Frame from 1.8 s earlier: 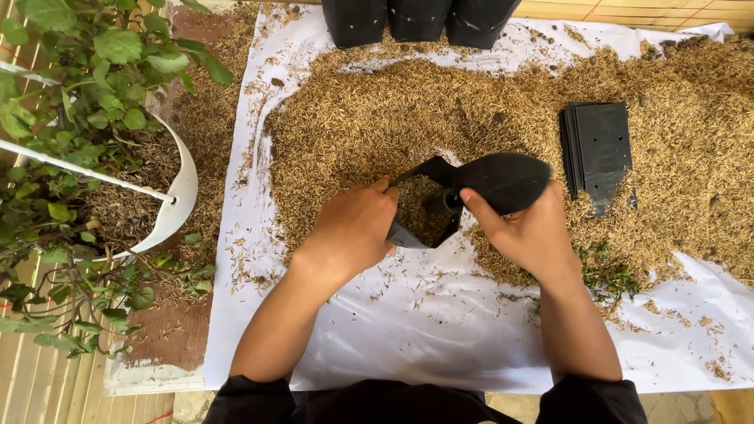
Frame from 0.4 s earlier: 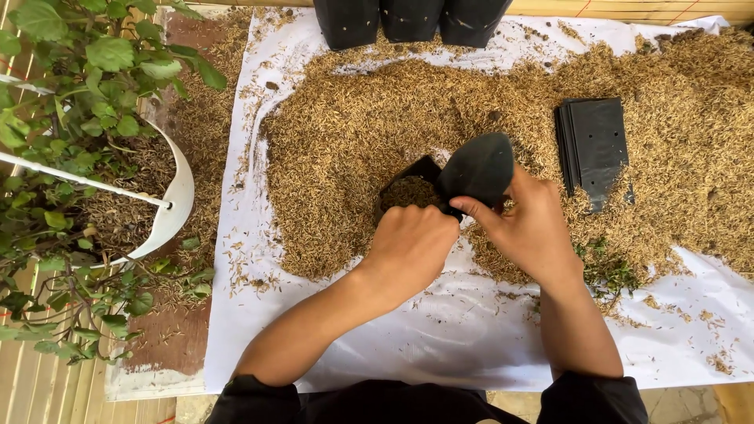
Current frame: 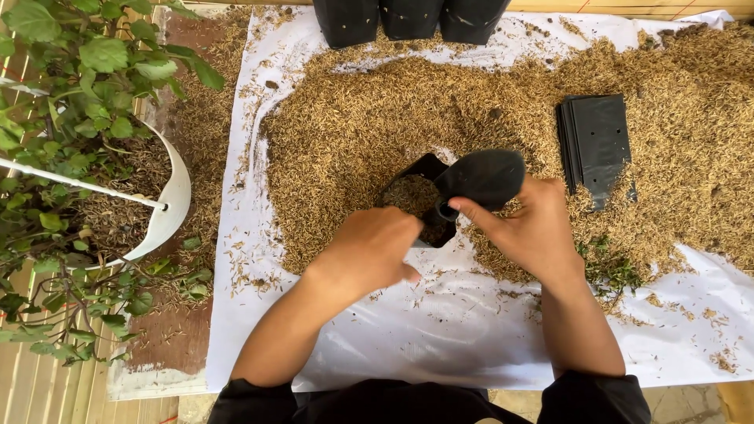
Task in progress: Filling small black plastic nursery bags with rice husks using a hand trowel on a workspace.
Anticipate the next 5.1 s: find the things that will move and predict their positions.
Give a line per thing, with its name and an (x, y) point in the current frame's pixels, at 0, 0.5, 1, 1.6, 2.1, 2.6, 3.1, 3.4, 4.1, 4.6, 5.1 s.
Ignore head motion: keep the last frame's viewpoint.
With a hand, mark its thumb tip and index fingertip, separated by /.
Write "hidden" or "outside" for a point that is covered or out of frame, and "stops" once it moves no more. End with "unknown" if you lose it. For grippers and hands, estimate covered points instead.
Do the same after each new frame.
black hand trowel: (474, 184) (463, 189) (459, 178) (469, 203) (475, 182) (478, 177) (470, 189) (480, 186) (461, 181) (488, 176) (463, 181)
left hand: (407, 271)/(402, 251) (382, 230)/(373, 255) (377, 242)/(378, 223) (388, 252)/(395, 206) (387, 249)/(391, 207) (383, 241)/(387, 194) (379, 243)/(388, 194) (379, 245)/(393, 199) (383, 247)/(391, 200) (380, 249)/(388, 208) (383, 246)/(386, 218)
right hand: (454, 198)/(460, 184) (442, 211)/(443, 191) (435, 187)/(438, 175) (445, 205)/(456, 221) (442, 178)/(457, 202) (437, 179)/(439, 179) (444, 191)/(450, 206) (454, 186)/(465, 208) (430, 182)/(432, 180) (457, 172)/(470, 207) (435, 185)/(460, 213)

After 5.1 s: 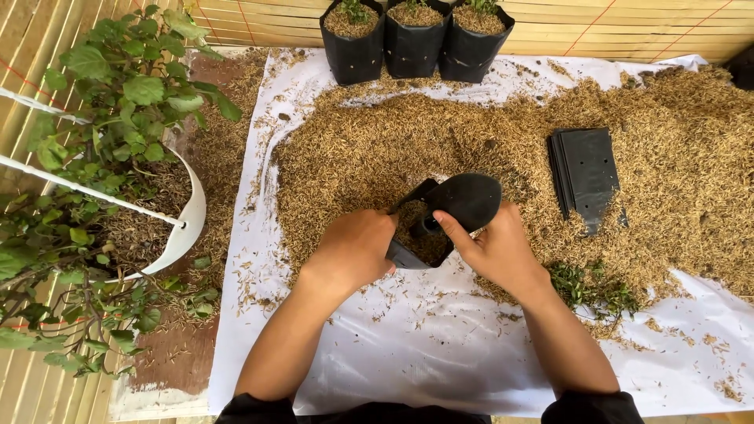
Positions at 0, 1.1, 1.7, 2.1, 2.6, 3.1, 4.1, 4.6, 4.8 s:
black hand trowel: (459, 204) (467, 195) (469, 203) (474, 197) (478, 215) (459, 188) (520, 155) (454, 177) (428, 179)
left hand: (386, 267)/(388, 240) (388, 267)/(391, 236) (386, 269)/(393, 226) (396, 265)/(403, 227) (404, 263)/(406, 260) (426, 275)/(382, 178) (411, 268)/(406, 207) (411, 259)/(396, 208) (409, 262)/(406, 220)
right hand: (434, 208)/(457, 233) (444, 195)/(439, 187) (445, 208)/(441, 193) (446, 194)/(449, 203) (464, 223)/(470, 240) (441, 196)/(455, 224) (504, 196)/(521, 164) (475, 201)/(471, 185) (445, 197)/(434, 181)

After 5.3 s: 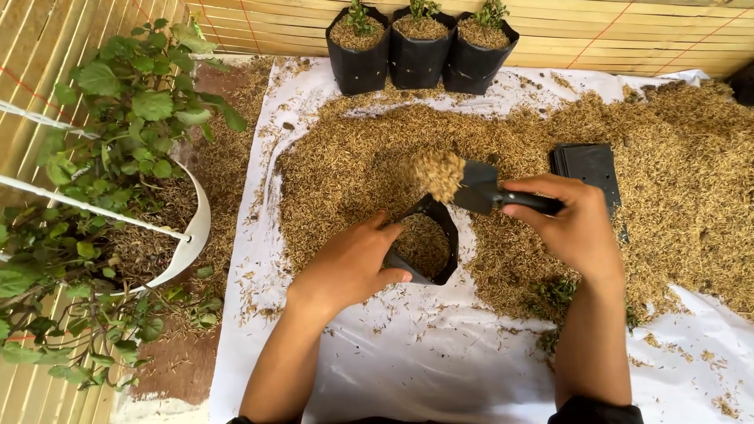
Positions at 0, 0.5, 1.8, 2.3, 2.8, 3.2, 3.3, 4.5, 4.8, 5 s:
black hand trowel: (477, 188) (502, 176) (455, 221) (482, 219) (462, 220) (446, 222) (447, 222) (462, 215) stops
left hand: (407, 276)/(401, 232) (406, 281)/(414, 223) (386, 266)/(389, 268) (386, 263)/(384, 273) (384, 276)/(387, 258) (382, 278)/(394, 247) (383, 276)/(396, 242) (381, 279)/(392, 236) stops
right hand: (509, 214)/(503, 192) (519, 210)/(541, 168) (434, 237)/(434, 230) (465, 233)/(464, 228) (447, 240)/(447, 236) (430, 234)/(429, 221) (430, 235)/(430, 222) (443, 225)/(445, 217) (451, 227)/(454, 220) (450, 228)/(451, 222)

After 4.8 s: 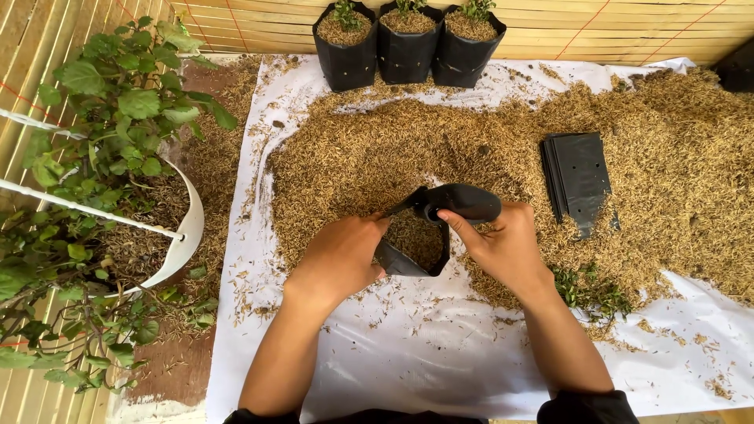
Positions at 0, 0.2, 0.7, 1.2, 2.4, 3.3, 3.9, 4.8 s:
black hand trowel: (458, 203) (457, 202) (462, 204) (473, 213) (445, 215) (462, 205) (442, 215) (467, 211)
left hand: (374, 272)/(384, 229) (374, 269)/(382, 230) (374, 270)/(383, 232) (381, 263)/(383, 274) (380, 275)/(379, 261) (380, 270)/(389, 232) (379, 270)/(387, 235) (382, 277)/(389, 240)
right hand: (441, 217)/(444, 210) (440, 217)/(442, 211) (448, 221)/(447, 221) (458, 230)/(455, 229) (425, 228)/(423, 215) (446, 214)/(446, 213) (422, 228)/(420, 217) (443, 218)/(450, 233)

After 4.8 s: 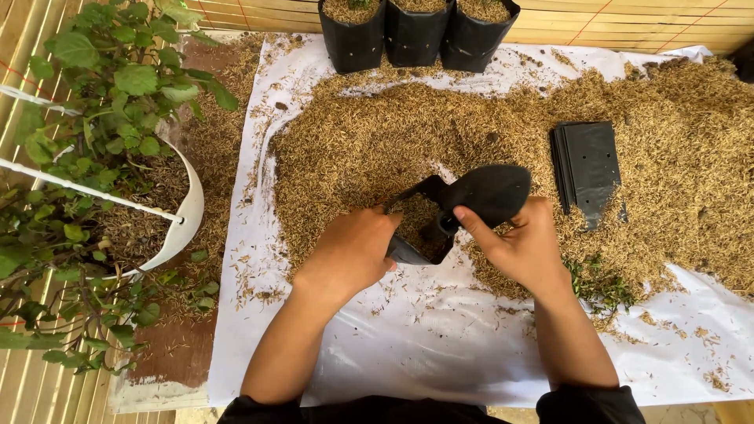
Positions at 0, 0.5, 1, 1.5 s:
black hand trowel: (477, 198) (456, 200) (473, 194) (468, 200)
right hand: (452, 205)/(459, 221) (440, 202)/(454, 229) (440, 196)/(458, 235) (443, 207)/(463, 238)

